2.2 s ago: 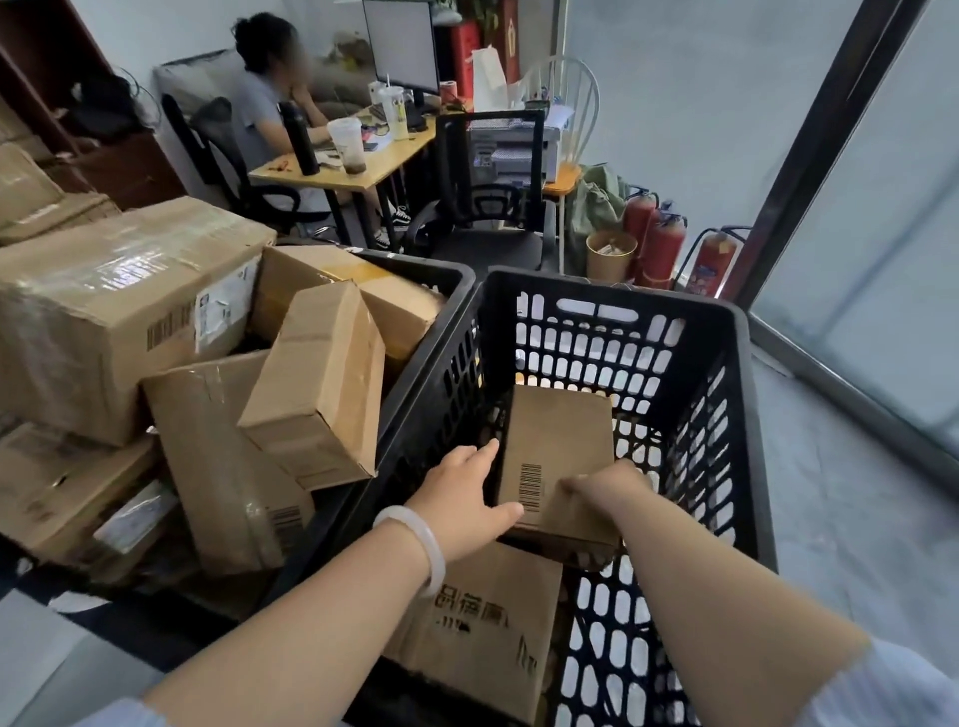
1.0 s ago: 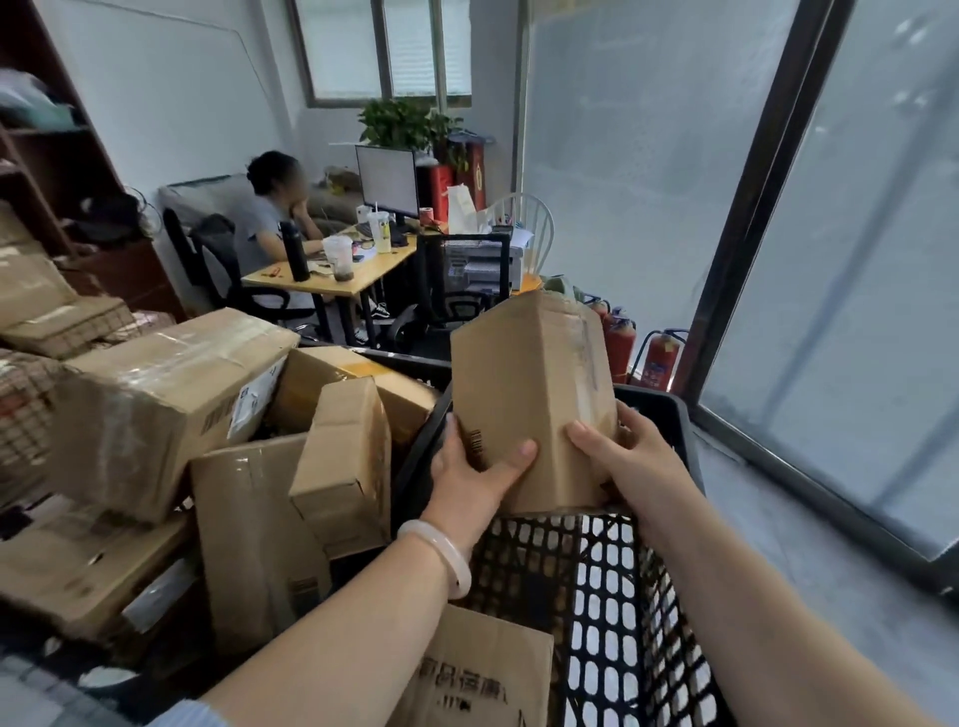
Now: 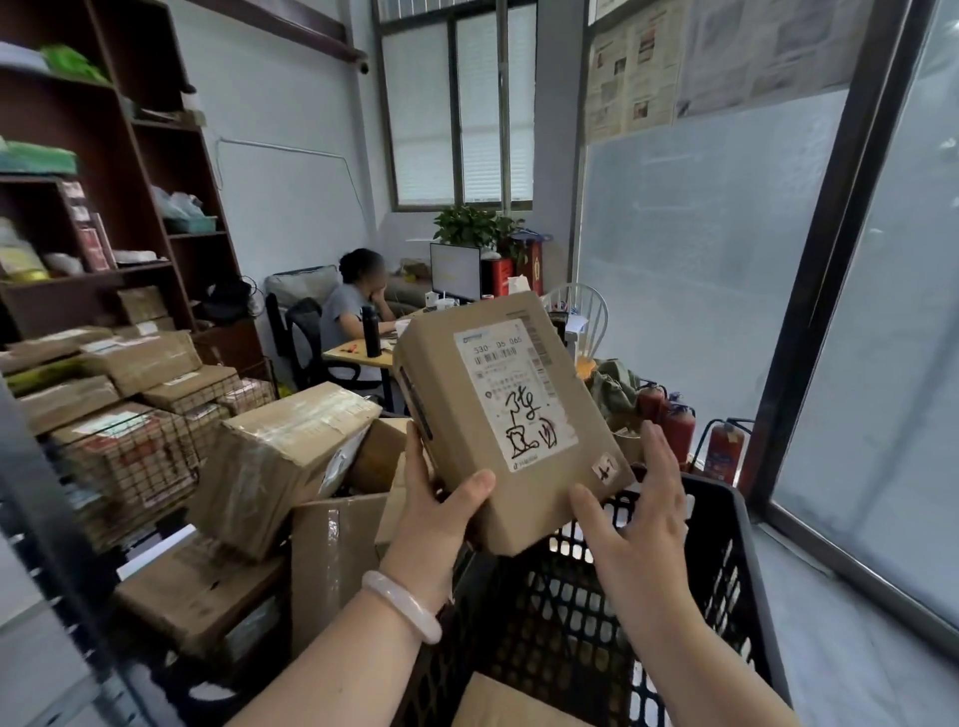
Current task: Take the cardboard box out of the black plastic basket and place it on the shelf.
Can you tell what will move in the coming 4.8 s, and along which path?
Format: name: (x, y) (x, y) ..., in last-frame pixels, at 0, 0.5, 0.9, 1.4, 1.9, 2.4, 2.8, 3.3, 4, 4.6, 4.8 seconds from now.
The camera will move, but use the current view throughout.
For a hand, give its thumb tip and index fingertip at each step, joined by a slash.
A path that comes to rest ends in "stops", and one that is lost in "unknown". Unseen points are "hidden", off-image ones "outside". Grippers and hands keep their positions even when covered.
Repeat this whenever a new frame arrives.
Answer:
cardboard box with 2-4 sticker and handwritten label: (509, 420) (519, 436) (540, 421) (559, 426) (301, 521) (6, 723) outside (53, 683) (40, 649) (1, 662) outside
left hand: (510, 478)/(440, 409) (428, 442)/(395, 412) (472, 472)/(455, 439) (441, 464)/(423, 396) outside/(51, 436) outside outside outside outside outside outside
right hand: (563, 481)/(638, 415) (618, 451)/(603, 433) (629, 452)/(619, 438) (657, 389)/(642, 354) (250, 412)/(255, 343) outside outside outside outside outside outside

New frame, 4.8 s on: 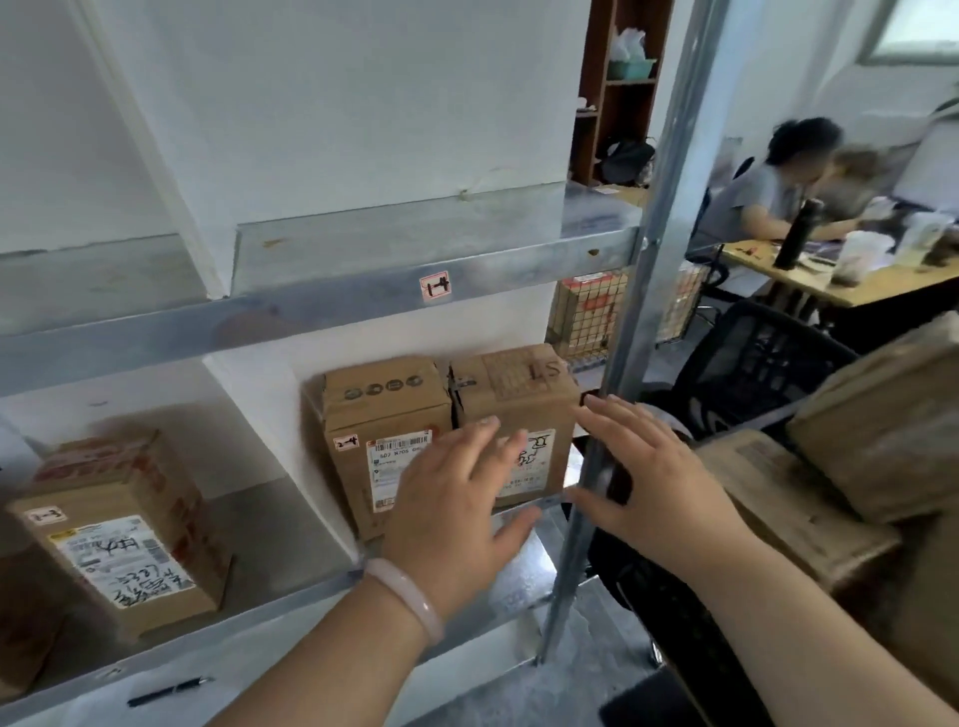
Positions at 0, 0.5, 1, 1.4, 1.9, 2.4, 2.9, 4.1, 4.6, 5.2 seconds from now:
left hand: (534, 506)/(516, 434) outside outside outside outside outside outside outside unknown
right hand: (564, 499)/(569, 407) outside outside outside outside outside outside unknown

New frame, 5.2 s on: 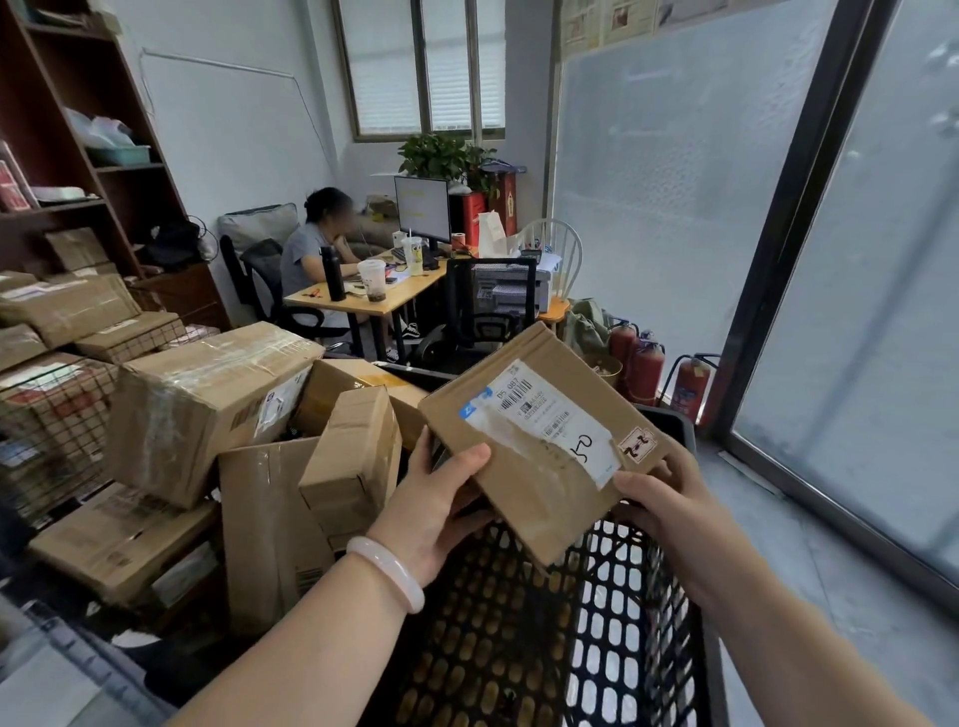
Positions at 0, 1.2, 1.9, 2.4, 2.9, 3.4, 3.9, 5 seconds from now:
square cardboard box with 2-2 sticker and printed tape: (542, 442) (539, 470) outside hidden hidden hidden hidden hidden
left hand: (492, 452)/(469, 414) (517, 487)/(466, 416) outside unknown
right hand: (607, 479)/(625, 420) (591, 453)/(607, 369) outside unknown

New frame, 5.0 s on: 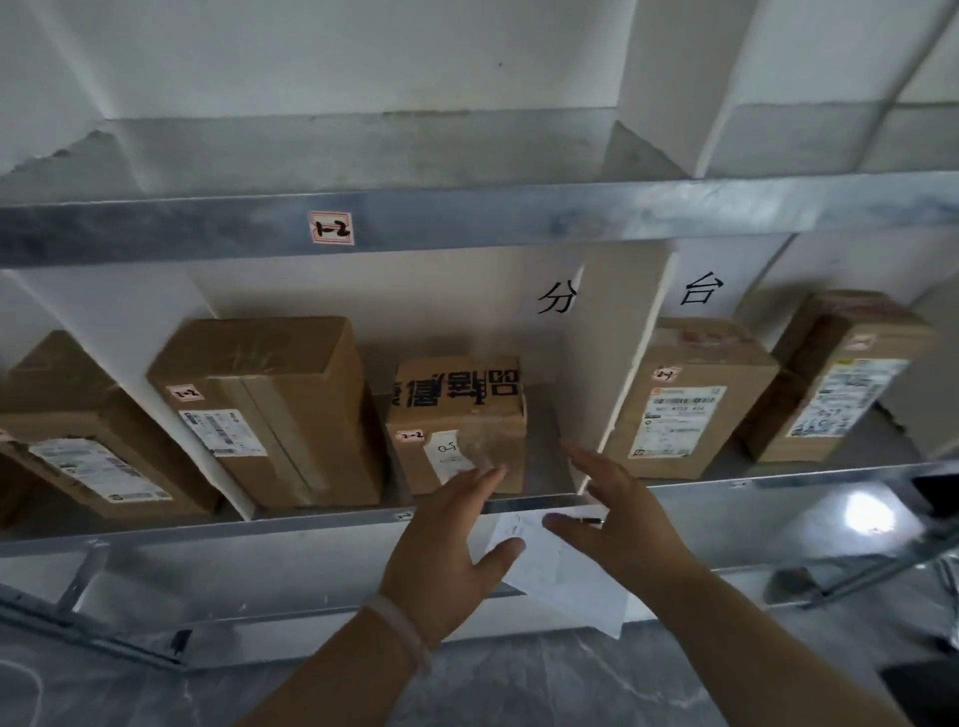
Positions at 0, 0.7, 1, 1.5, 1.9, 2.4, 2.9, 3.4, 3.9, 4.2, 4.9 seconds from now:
left hand: (522, 535)/(505, 464) outside outside unknown
right hand: (538, 517)/(559, 434) outside unknown

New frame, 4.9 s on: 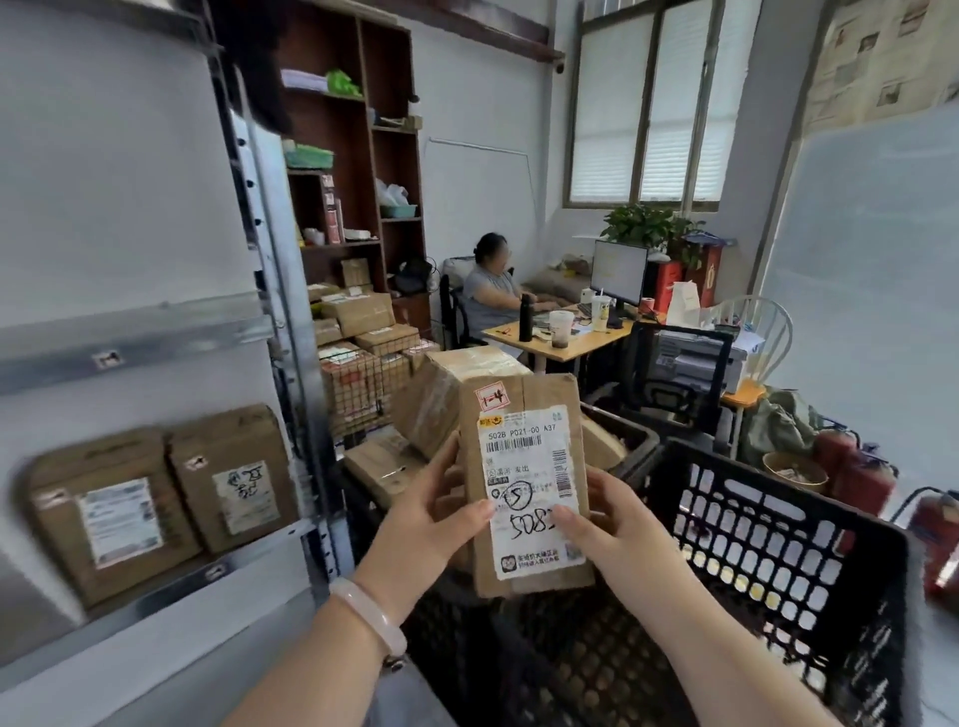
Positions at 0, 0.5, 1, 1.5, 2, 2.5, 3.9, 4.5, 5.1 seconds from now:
small narrow cardboard box marked 5082: (526, 484) (240, 445) outside outside outside outside stops
large taped cardboard box with 1-4 sticker and torn label: (450, 390) (450, 390) (450, 390) hidden hidden hidden (469, 377) (474, 338) (513, 374)
left hand: (497, 507)/(468, 435) (209, 478)/(167, 397) outside outside outside outside (472, 408)/(440, 341) (406, 336)/(403, 332) (458, 359)/(461, 333)
right hand: (554, 511)/(565, 464) (262, 464)/(292, 424) outside/(56, 340) outside/(41, 279) outside/(18, 269) outside/(15, 264) (503, 457)/(527, 401) (471, 386)/(527, 363) (502, 398)/(554, 359)

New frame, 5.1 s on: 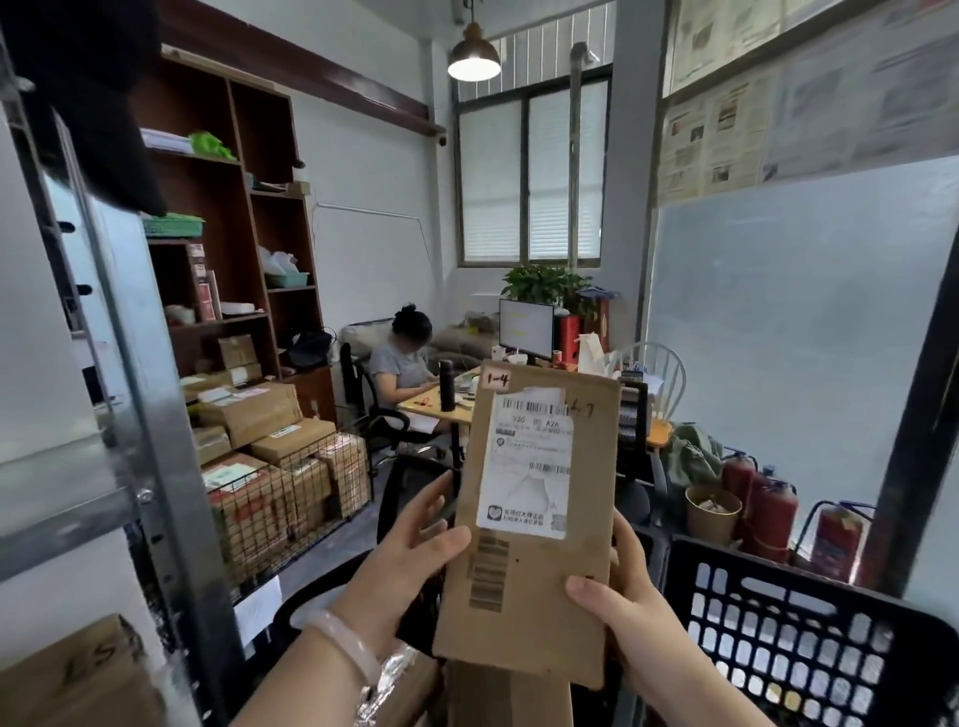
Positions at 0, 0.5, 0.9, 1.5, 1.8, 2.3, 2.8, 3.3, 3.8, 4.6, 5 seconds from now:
large taped cardboard box with 1-4 sticker and torn label: (532, 520) (444, 513) (211, 541) outside outside outside outside hidden hidden hidden hidden
flat cardboard box with white stripe: (506, 699) (506, 699) (506, 699) (506, 699) (506, 699) (506, 699) (506, 699) (506, 699) (524, 699) (593, 588) (581, 555)
left hand: (481, 538)/(458, 477) (417, 560)/(362, 466) (114, 645)/(27, 516) outside outside outside (396, 689)/(381, 594) (545, 689)/(477, 580) (577, 652)/(519, 575) (522, 533)/(490, 495) (639, 594)/(518, 514)
right hand: (559, 591)/(590, 497) (495, 568)/(496, 474) (272, 588)/(273, 476) outside outside outside (453, 580)/(464, 522) (562, 646)/(570, 574) (618, 670)/(610, 601) (677, 650)/(632, 589) outside/(653, 568)

